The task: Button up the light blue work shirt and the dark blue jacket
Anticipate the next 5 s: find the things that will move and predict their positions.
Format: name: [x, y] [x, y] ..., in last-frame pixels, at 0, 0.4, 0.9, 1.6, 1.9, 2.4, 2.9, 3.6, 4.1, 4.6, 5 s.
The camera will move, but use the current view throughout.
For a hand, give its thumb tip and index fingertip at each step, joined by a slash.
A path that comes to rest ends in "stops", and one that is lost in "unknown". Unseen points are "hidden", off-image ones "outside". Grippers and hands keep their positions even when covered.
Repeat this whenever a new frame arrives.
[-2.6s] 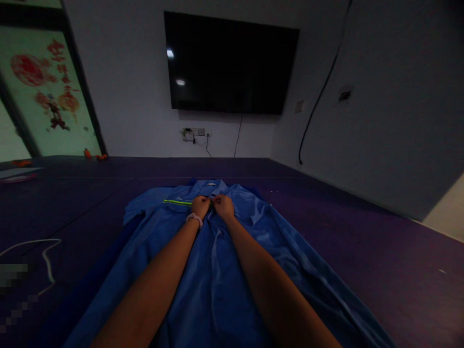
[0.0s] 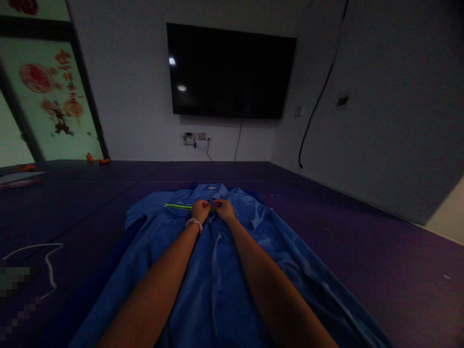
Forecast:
light blue work shirt: [216, 264] [216, 264] [217, 264] [217, 264] [217, 264] [217, 264] [216, 265] [217, 266] [216, 254] [214, 258] [214, 259]
left hand: [209, 206]/[211, 206] [209, 205]/[211, 205] [210, 203]/[211, 205] [211, 203]/[211, 206] [211, 204]/[211, 206] [209, 205]/[210, 208] [205, 204]/[209, 205] [210, 220]/[211, 220] [208, 228]/[212, 224] [205, 229]/[206, 227] [202, 229]/[205, 228]
right hand: [214, 207]/[212, 203] [214, 207]/[213, 203] [215, 208]/[212, 204] [214, 207]/[212, 204] [214, 207]/[212, 204] [214, 206]/[214, 203] [210, 206]/[210, 204] [210, 217]/[209, 222] [217, 222]/[214, 226] [212, 225]/[212, 228] [212, 226]/[213, 228]

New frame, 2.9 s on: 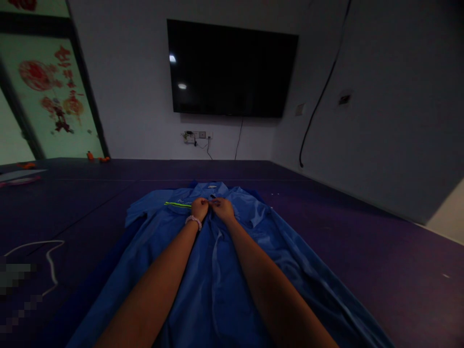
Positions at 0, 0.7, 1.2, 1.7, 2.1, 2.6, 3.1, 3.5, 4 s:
light blue work shirt: [216, 263] [217, 264] [216, 252] [214, 256] stops
left hand: [206, 202]/[209, 203] [210, 218]/[211, 218] [208, 226]/[212, 222] [205, 227]/[207, 225] [202, 227]/[205, 226] [208, 229]/[204, 231] [210, 218]/[210, 222] stops
right hand: [210, 204]/[211, 203] [211, 215]/[210, 220] [217, 220]/[215, 224] [212, 223]/[212, 226] [212, 224]/[213, 226] [213, 219]/[219, 223] [215, 224]/[221, 227] [214, 220]/[222, 224] [218, 214]/[220, 224]

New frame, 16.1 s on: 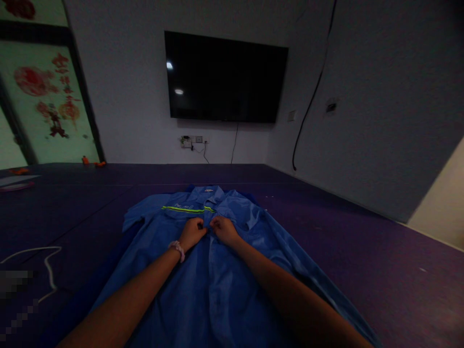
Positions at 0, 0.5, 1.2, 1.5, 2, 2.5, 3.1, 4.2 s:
light blue work shirt: [211, 262] [211, 263] [211, 263] [211, 263] [211, 263] [212, 270] [215, 269] [216, 273]
left hand: [205, 230]/[204, 232] [206, 227]/[205, 231] [205, 226]/[204, 231] [205, 226]/[204, 231] [205, 226]/[204, 232] [208, 221]/[206, 232] [214, 256]/[214, 256] [213, 254]/[213, 256]
right hand: [213, 227]/[209, 227] [211, 225]/[208, 227] [208, 225]/[208, 227] [208, 225]/[208, 227] [209, 225]/[208, 228] [210, 220]/[212, 228] [219, 250]/[220, 253] [221, 241]/[225, 252]

